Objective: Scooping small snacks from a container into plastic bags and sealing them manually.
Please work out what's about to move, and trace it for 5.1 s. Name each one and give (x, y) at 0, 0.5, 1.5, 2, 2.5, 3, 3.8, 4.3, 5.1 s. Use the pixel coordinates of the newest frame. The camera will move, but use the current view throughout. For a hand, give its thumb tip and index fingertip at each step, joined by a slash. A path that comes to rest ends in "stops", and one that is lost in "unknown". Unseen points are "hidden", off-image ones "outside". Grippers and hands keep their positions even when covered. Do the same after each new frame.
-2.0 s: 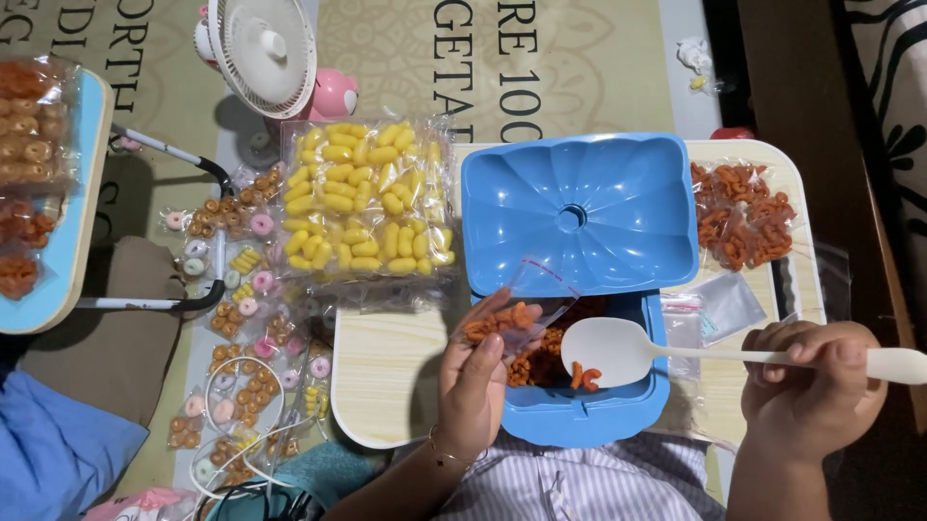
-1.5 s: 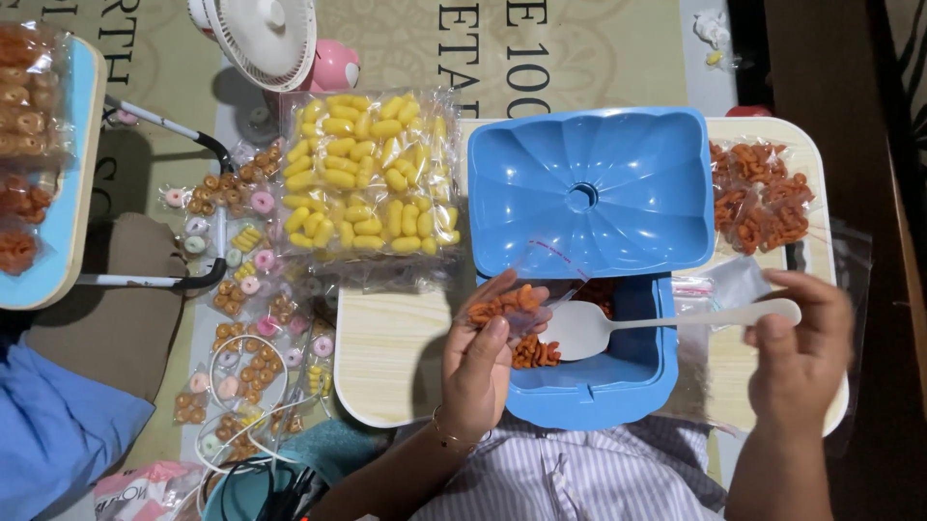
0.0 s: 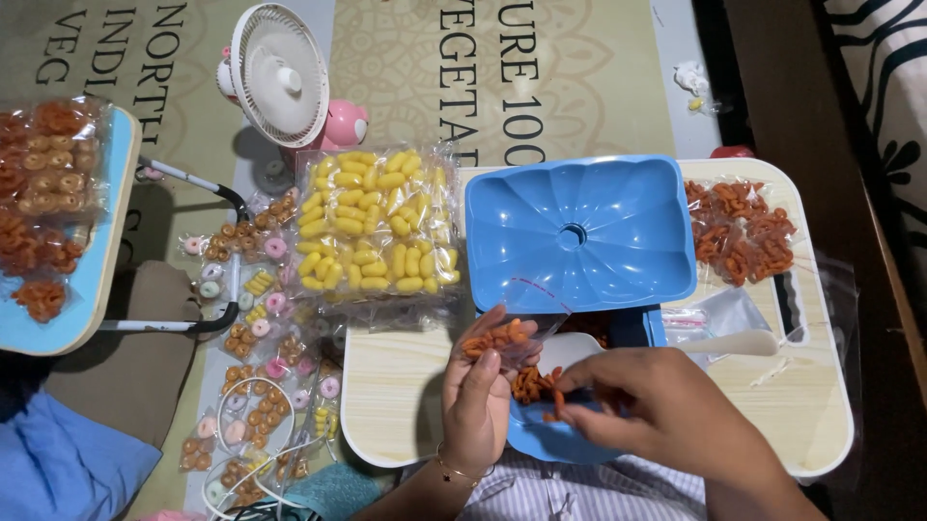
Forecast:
white plastic spoon: (669, 347) (669, 347) (655, 369) (647, 346) (643, 355) (635, 358) (656, 359) (670, 359) (654, 308)
small clear bag of orange snacks: (507, 331) (503, 333) (511, 334) (506, 328) (516, 331) (517, 327) (566, 322) (552, 303) (638, 264)
left hand: (494, 355)/(498, 312) (492, 357)/(496, 312) (501, 358)/(503, 314) (497, 352)/(501, 308) (505, 355)/(509, 311) (506, 352)/(509, 308) (590, 356)/(571, 288) (533, 323)/(548, 279) (620, 275)/(629, 241)
right hand: (564, 416)/(556, 395) outside (772, 382)/(730, 378) (748, 354)/(712, 358) (757, 343)/(727, 361) (740, 354)/(709, 367) unknown

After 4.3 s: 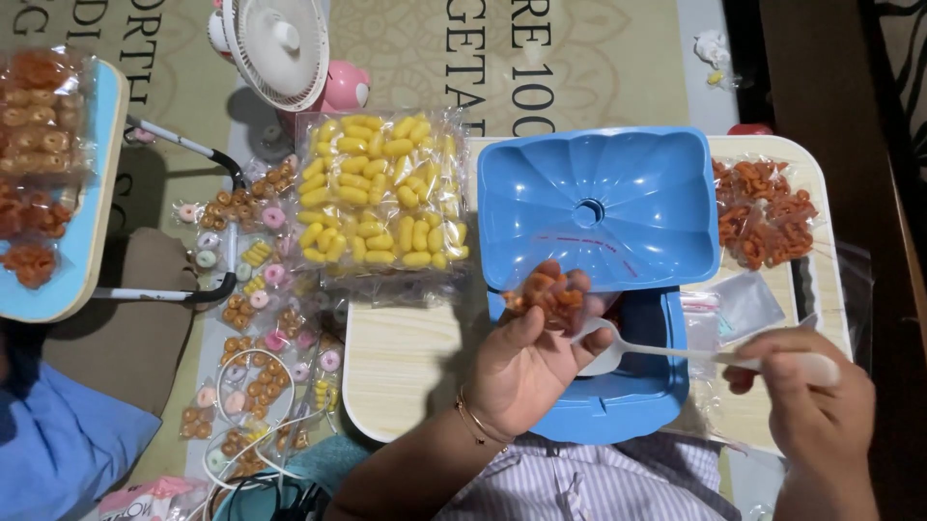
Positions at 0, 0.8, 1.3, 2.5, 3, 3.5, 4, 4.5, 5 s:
white plastic spoon: (678, 353) (656, 327) stops
small clear bag of orange snacks: (559, 294) (654, 256) (640, 252) (643, 261) (637, 250) (653, 265) (656, 276) (654, 286) (641, 281)
left hand: (539, 314)/(555, 268) (634, 268)/(645, 231) (636, 279)/(636, 219) (613, 251)/(632, 230) (600, 236)/(619, 228) (622, 252)/(639, 234) (635, 254)/(651, 239) (632, 256)/(650, 242) (617, 258)/(636, 233)
right hand: (792, 361)/(751, 359) (690, 259)/(670, 255) (688, 255)/(668, 252) (695, 249)/(683, 261) (752, 228)/(749, 224) (811, 293)/(803, 266) (716, 322)/(711, 286) (739, 227)/(749, 173) (651, 247)/(651, 214)

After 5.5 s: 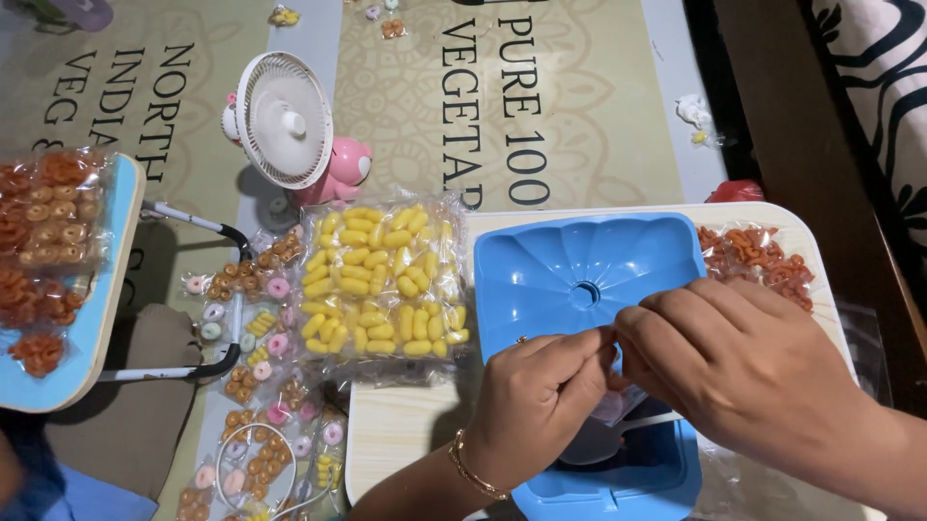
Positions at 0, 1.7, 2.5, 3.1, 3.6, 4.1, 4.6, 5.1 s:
small clear bag of orange snacks: (617, 388) (587, 342) (623, 348) (615, 334) (614, 336) (608, 350) stops
left hand: (601, 351)/(606, 361) (535, 317)/(551, 281) (599, 340)/(608, 295) (583, 317)/(603, 286) (582, 321)/(603, 288) (570, 309)/(600, 292) (571, 315)/(605, 299) (571, 316)/(603, 310)

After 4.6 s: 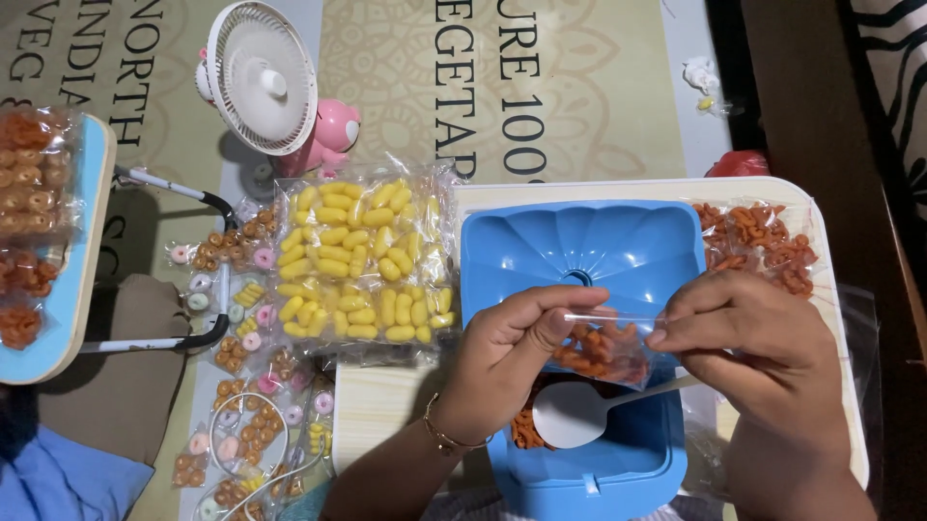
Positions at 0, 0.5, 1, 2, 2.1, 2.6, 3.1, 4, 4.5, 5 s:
small clear bag of orange snacks: (603, 347) (601, 351) (607, 343) (620, 322) (627, 322) (633, 323) (637, 339) (608, 308) (631, 317) (619, 333)
left hand: (567, 311)/(603, 293) (567, 313)/(601, 304) (563, 325)/(600, 308) (585, 346)/(594, 298) (595, 338)/(594, 311) (590, 338)/(600, 333) (589, 338)/(593, 340) (559, 310)/(580, 319) (591, 334)/(589, 324) (593, 333)/(597, 338)
right hand: (676, 341)/(657, 341) (671, 343)/(649, 343) (689, 348)/(692, 292) (666, 323)/(667, 301) (673, 331)/(667, 297) (680, 328)/(677, 308) (641, 360)/(644, 332) (678, 312)/(653, 278) (653, 327)/(644, 289) (643, 333)/(619, 307)

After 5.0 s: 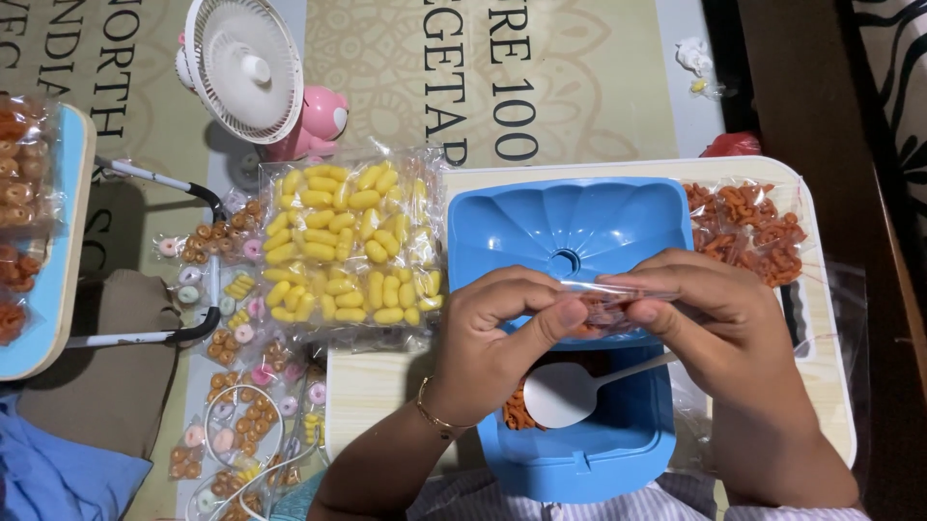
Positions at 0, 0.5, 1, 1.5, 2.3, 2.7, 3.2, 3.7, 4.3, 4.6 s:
small clear bag of orange snacks: (605, 310) (609, 300) (597, 321) (588, 322) (635, 254) (597, 288) (603, 298) stops
left hand: (579, 310)/(584, 315) (586, 325)/(581, 274) (589, 321)/(589, 299) (561, 298)/(586, 299) (575, 307)/(567, 295) (581, 317)/(594, 271) (586, 335)/(580, 289) (588, 327)/(586, 292) stops
right hand: (630, 310)/(606, 285) (642, 295)/(617, 273) (615, 308)/(605, 290) (614, 310)/(600, 301) (688, 262)/(695, 255) (642, 349)/(668, 317) (623, 317)/(630, 294) (622, 306)/(632, 287) (630, 303)/(638, 289) (628, 304)/(639, 290)

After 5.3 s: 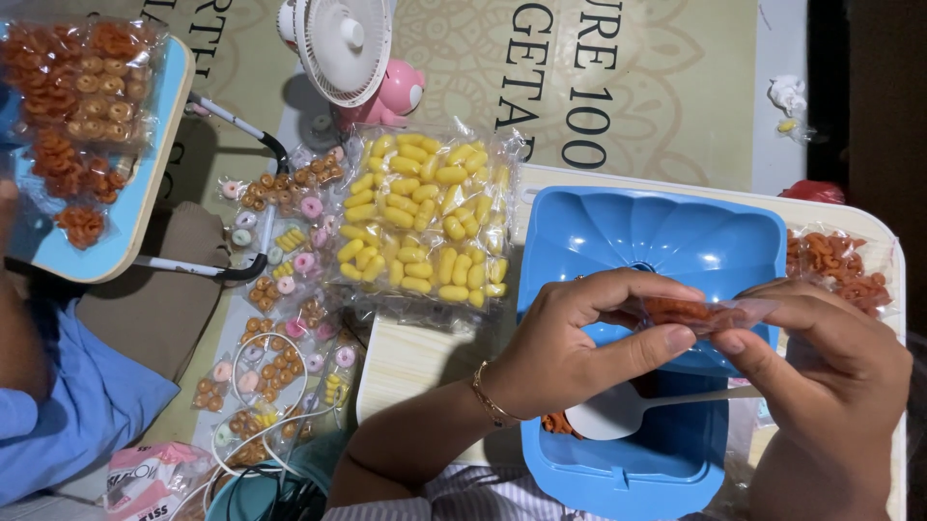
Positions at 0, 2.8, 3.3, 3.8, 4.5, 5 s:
small clear bag of orange snacks: (694, 313) (531, 383) (637, 469) outside outside (840, 248)
left hand: (684, 338)/(700, 301) (536, 411)/(532, 378) outside outside outside/(719, 483) (459, 396)/(464, 382)

